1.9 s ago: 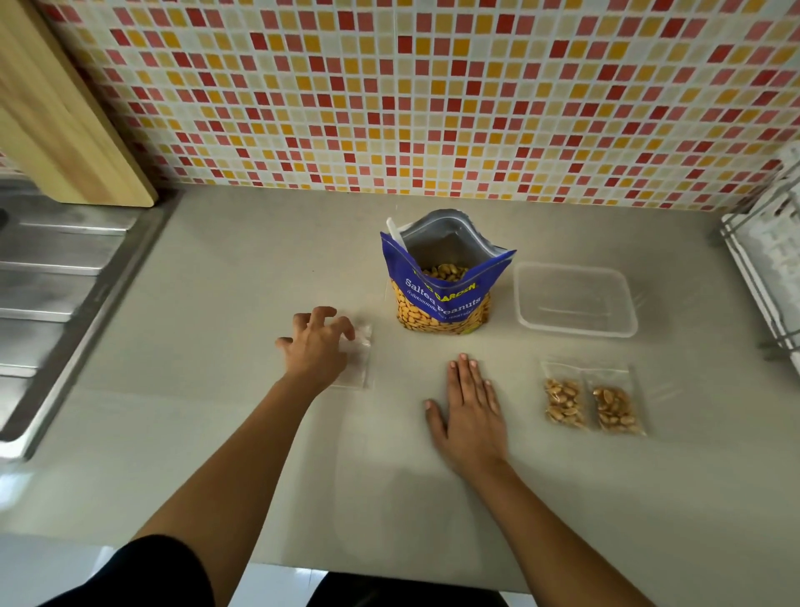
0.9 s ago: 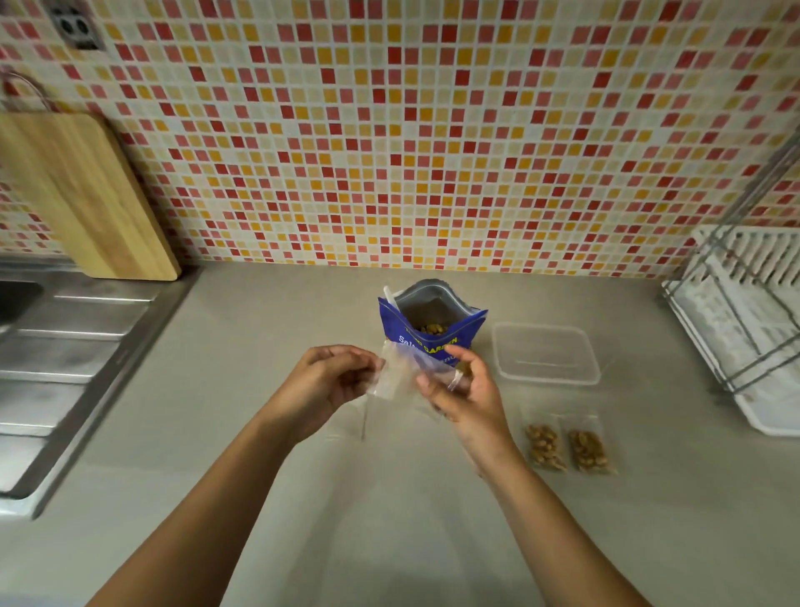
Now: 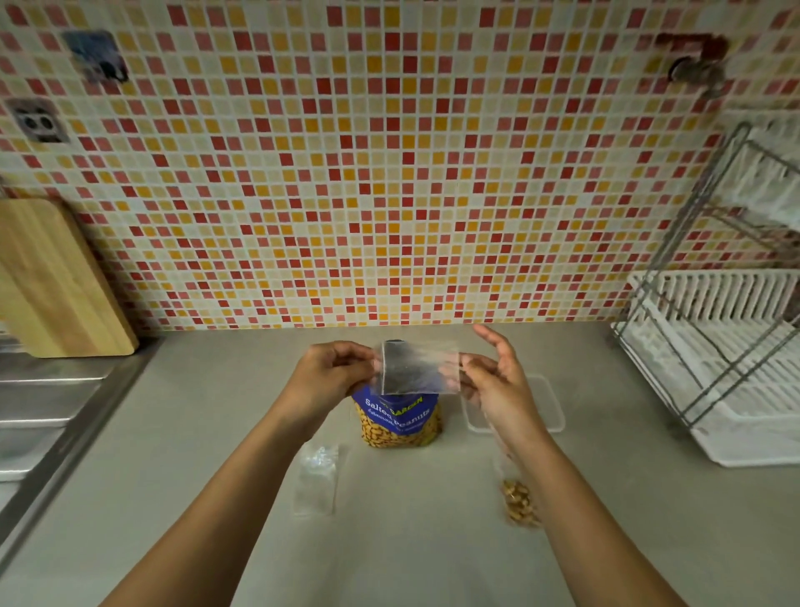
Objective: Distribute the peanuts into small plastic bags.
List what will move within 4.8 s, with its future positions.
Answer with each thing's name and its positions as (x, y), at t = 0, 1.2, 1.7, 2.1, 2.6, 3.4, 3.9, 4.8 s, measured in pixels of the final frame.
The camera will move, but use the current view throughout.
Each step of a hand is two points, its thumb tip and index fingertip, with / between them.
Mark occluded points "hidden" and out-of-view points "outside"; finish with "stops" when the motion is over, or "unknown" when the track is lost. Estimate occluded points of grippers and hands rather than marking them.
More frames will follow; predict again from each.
white plastic spoon: hidden (359, 361) (375, 367) (388, 372) (381, 365) (375, 305) (384, 357) (379, 364)
small clear zip bag: (420, 368) (447, 364) (444, 379) (444, 380) (452, 372) (413, 351) (442, 366) (458, 358)
left hand: (370, 363)/(380, 359) (362, 354)/(351, 349) (381, 357)/(376, 362) (364, 339)/(369, 356) (335, 333)/(338, 345) (361, 256)/(360, 276) (383, 330)/(375, 335) (337, 330)/(345, 341)
right hand: (461, 359)/(471, 325) (422, 362)/(434, 336) (421, 374)/(432, 355) (421, 378)/(433, 353) (429, 368)/(442, 345) (389, 352)/(406, 325) (420, 357)/(432, 343) (435, 355)/(452, 333)

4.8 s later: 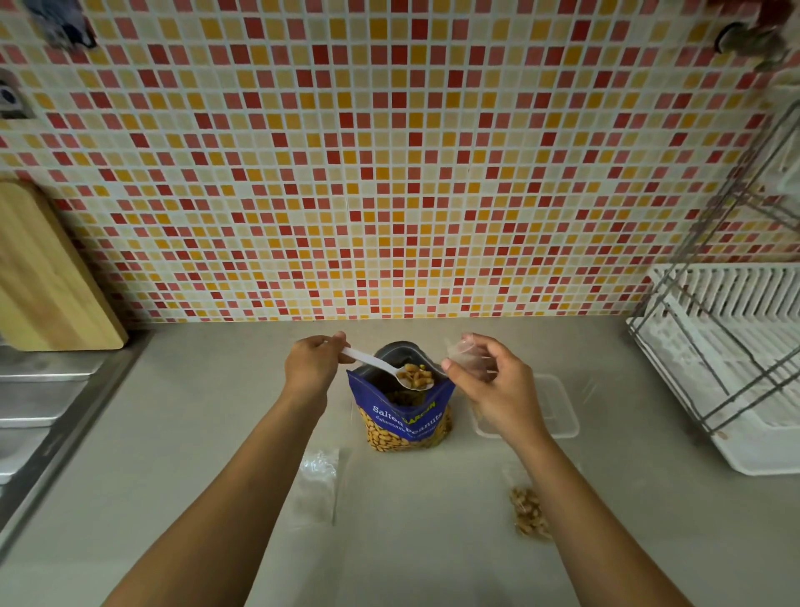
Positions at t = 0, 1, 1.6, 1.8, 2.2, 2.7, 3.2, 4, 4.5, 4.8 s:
white plastic spoon: (382, 365) (372, 278) (384, 385) (373, 378) stops
small clear zip bag: (470, 364) (439, 364) (474, 391) (482, 395) (502, 473) (501, 506) (492, 517) stops
small clear zip bag: (316, 486) (316, 486) (316, 486) (316, 486) (316, 486) (316, 486) (318, 471) (339, 493) (363, 492) (379, 504)
small clear zip bag: hidden hidden hidden hidden hidden hidden hidden hidden (325, 507) (294, 515)
left hand: (337, 330)/(347, 342) (354, 207)/(353, 234) (386, 353)/(379, 339) (467, 418)/(468, 399) (495, 498)/(499, 513) (472, 501)/(459, 503) (304, 486)/(294, 476) (342, 487)/(338, 481) (328, 476)/(337, 476) (283, 497)/(280, 501)
right hand: (445, 361)/(463, 336) (414, 360)/(432, 344) (458, 346)/(488, 362) (465, 353)/(486, 366) (512, 442)/(511, 436) (507, 464)/(511, 448) (384, 532)/(404, 495) (351, 480)/(364, 458) (373, 480)/(382, 472) (395, 483)/(393, 483)

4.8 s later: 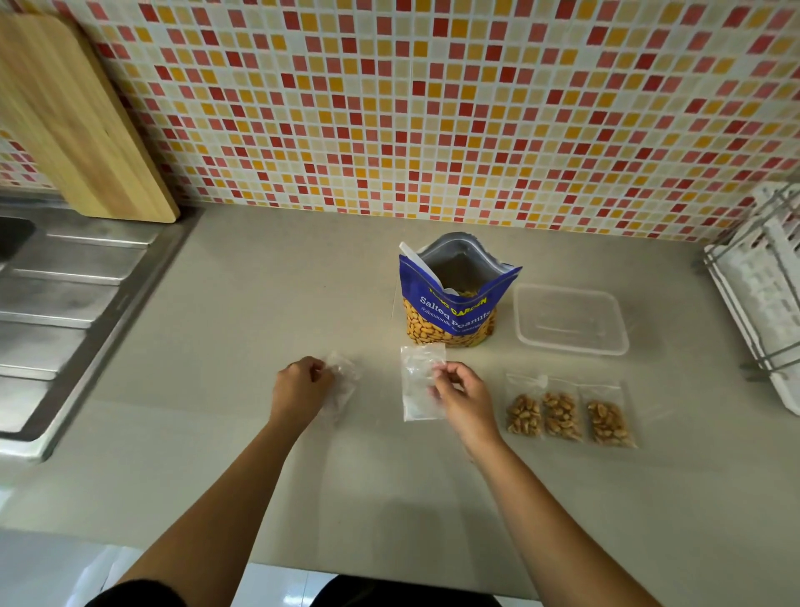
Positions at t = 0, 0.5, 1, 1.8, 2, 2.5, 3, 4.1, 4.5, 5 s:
white plastic spoon: (424, 269) (424, 269) (424, 269) (424, 269) (424, 269) (424, 269) (432, 270) (447, 277) (434, 266) (410, 232)
small clear zip bag: (422, 382) (424, 386) (445, 381) (462, 335) (475, 335) (496, 340) (519, 298) (513, 297) (531, 290) (496, 280)
small clear zip bag: (339, 384) (349, 414) stops
left hand: (327, 370)/(324, 374) (397, 344)/(407, 346) (414, 360)/(423, 357) (407, 320)/(416, 320) (430, 318)/(437, 319) (453, 309)/(457, 313) (418, 238)/(415, 234) (429, 236)/(431, 253) (390, 228)/(393, 238) (367, 189)/(363, 189)
right hand: (434, 371)/(432, 370) (431, 368)/(436, 350) (445, 361)/(452, 341) (458, 359)/(495, 287) (430, 367)/(461, 278) (452, 350)/(473, 294) (481, 302)/(504, 262) (483, 286)/(498, 269) (492, 290)/(521, 257) (462, 293)/(489, 253)

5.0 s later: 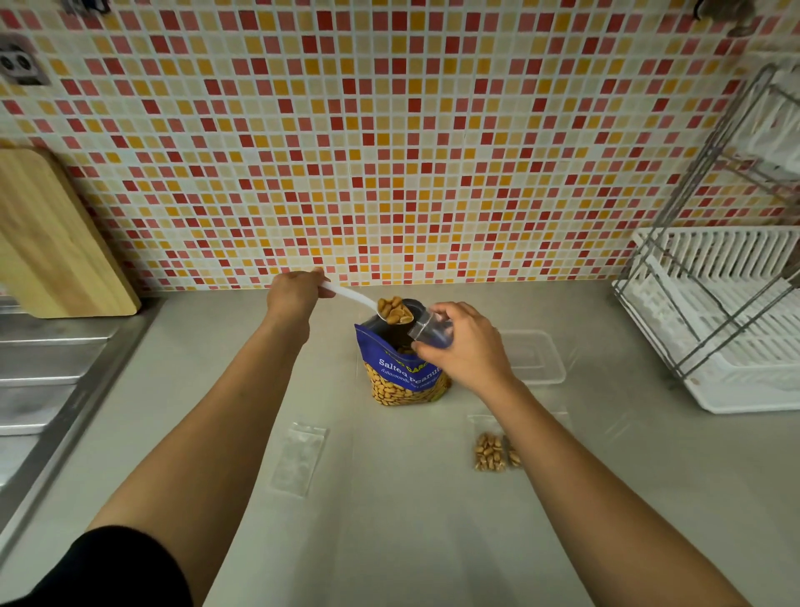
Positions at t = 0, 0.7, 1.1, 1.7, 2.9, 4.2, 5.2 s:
white plastic spoon: (361, 298) (399, 265) (398, 313) (403, 332) (384, 288) (369, 324) (369, 324)
small clear zip bag: (432, 329) (435, 317) (464, 341) (456, 352) (437, 330) (452, 320) (456, 438)
left hand: (320, 267)/(317, 267) (373, 199)/(375, 224) (392, 278)/(387, 287) (385, 301)/(389, 315) (355, 243)/(363, 254) (439, 335)/(447, 329) (444, 439)/(431, 446)
right hand: (411, 344)/(430, 308) (410, 317)/(429, 292) (441, 337)/(458, 315) (438, 355)/(447, 331) (412, 335)/(430, 303) (453, 296)/(450, 282) (466, 401)/(461, 392)

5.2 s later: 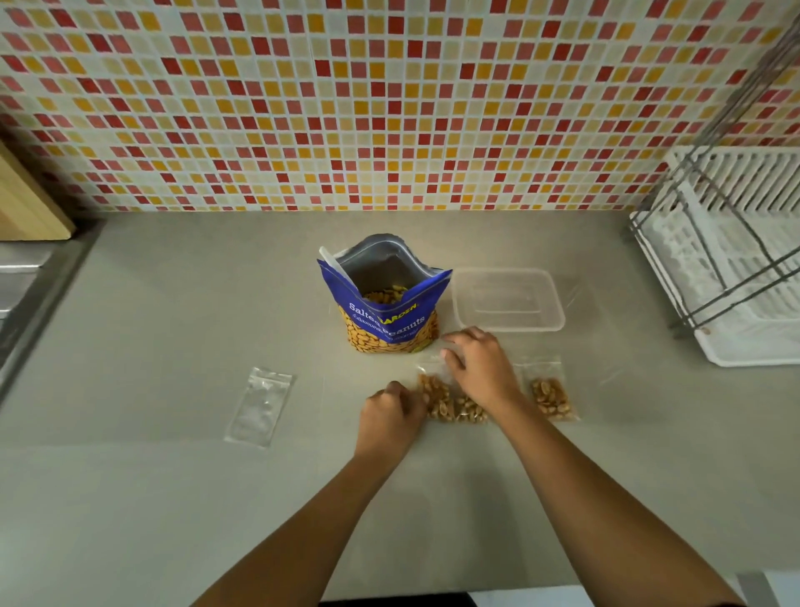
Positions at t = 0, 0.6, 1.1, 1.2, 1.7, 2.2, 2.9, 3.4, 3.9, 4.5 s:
white plastic spoon: (335, 264) (335, 264) (335, 264) (335, 264) hidden hidden hidden (341, 264) (368, 289) (367, 263)
small clear zip bag: (260, 407) (243, 403) (262, 388) (252, 388) (302, 283) (350, 271) (361, 271) (423, 253) (419, 248) (446, 232)
left hand: (422, 391)/(407, 395) (259, 391)/(272, 372) (286, 380)/(288, 377) (291, 367)/(295, 364) (334, 265)/(352, 257) (327, 246)/(338, 245) (366, 244)/(374, 245) (337, 242)/(329, 243) (358, 253)/(361, 270) (324, 225)/(337, 235)
right hand: (448, 349)/(444, 338) (338, 436)/(353, 398) (310, 400)/(340, 365) (321, 379)/(351, 340) (406, 252)/(439, 203) (439, 233)/(458, 185) (361, 289)/(377, 218) (405, 274)/(421, 237) (404, 270)/(415, 239) (421, 260)/(437, 217)

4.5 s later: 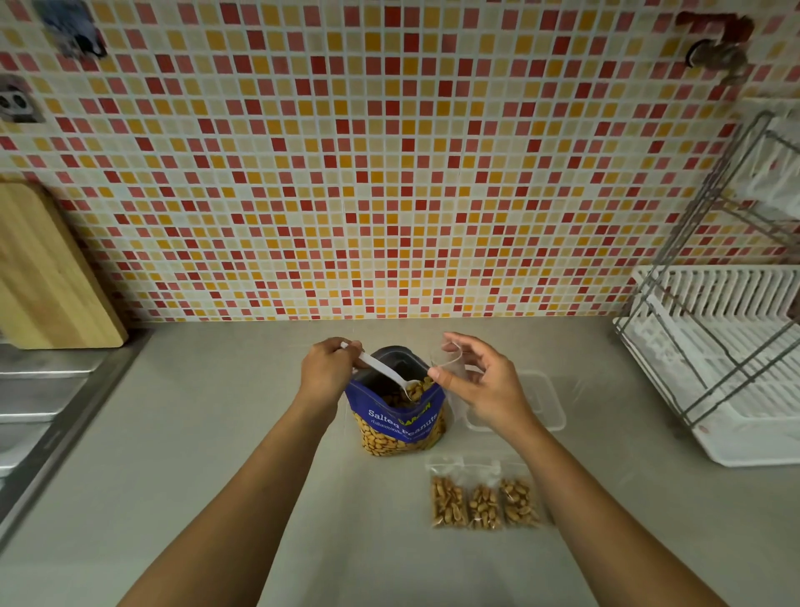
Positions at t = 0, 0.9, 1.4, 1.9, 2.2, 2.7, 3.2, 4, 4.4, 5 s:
white plastic spoon: (386, 370) (361, 314) (367, 323) (399, 375) (387, 368) (357, 357) (367, 360) (382, 366) (356, 358) (352, 349)
small clear zip bag: (452, 364) (419, 357) (440, 353) (440, 374) (441, 374) (452, 361) (439, 371) (450, 371) (446, 369) (433, 374)
left hand: (351, 339)/(361, 347) (328, 269)/(335, 277) (360, 288)/(360, 299) (376, 352)/(386, 361) (358, 340)/(368, 349) (319, 326)/(329, 333) (380, 366)/(383, 373) (349, 337)/(359, 345) (321, 327)/(334, 338) (314, 318)/(321, 325)
right hand: (432, 369)/(444, 333) (393, 369)/(409, 329) (417, 350)/(436, 320) (417, 376)/(430, 349) (419, 373)/(432, 346) (427, 361)/(443, 330) (417, 375)/(431, 345) (424, 373)/(438, 340) (418, 374)/(435, 334) (408, 381)/(424, 335)

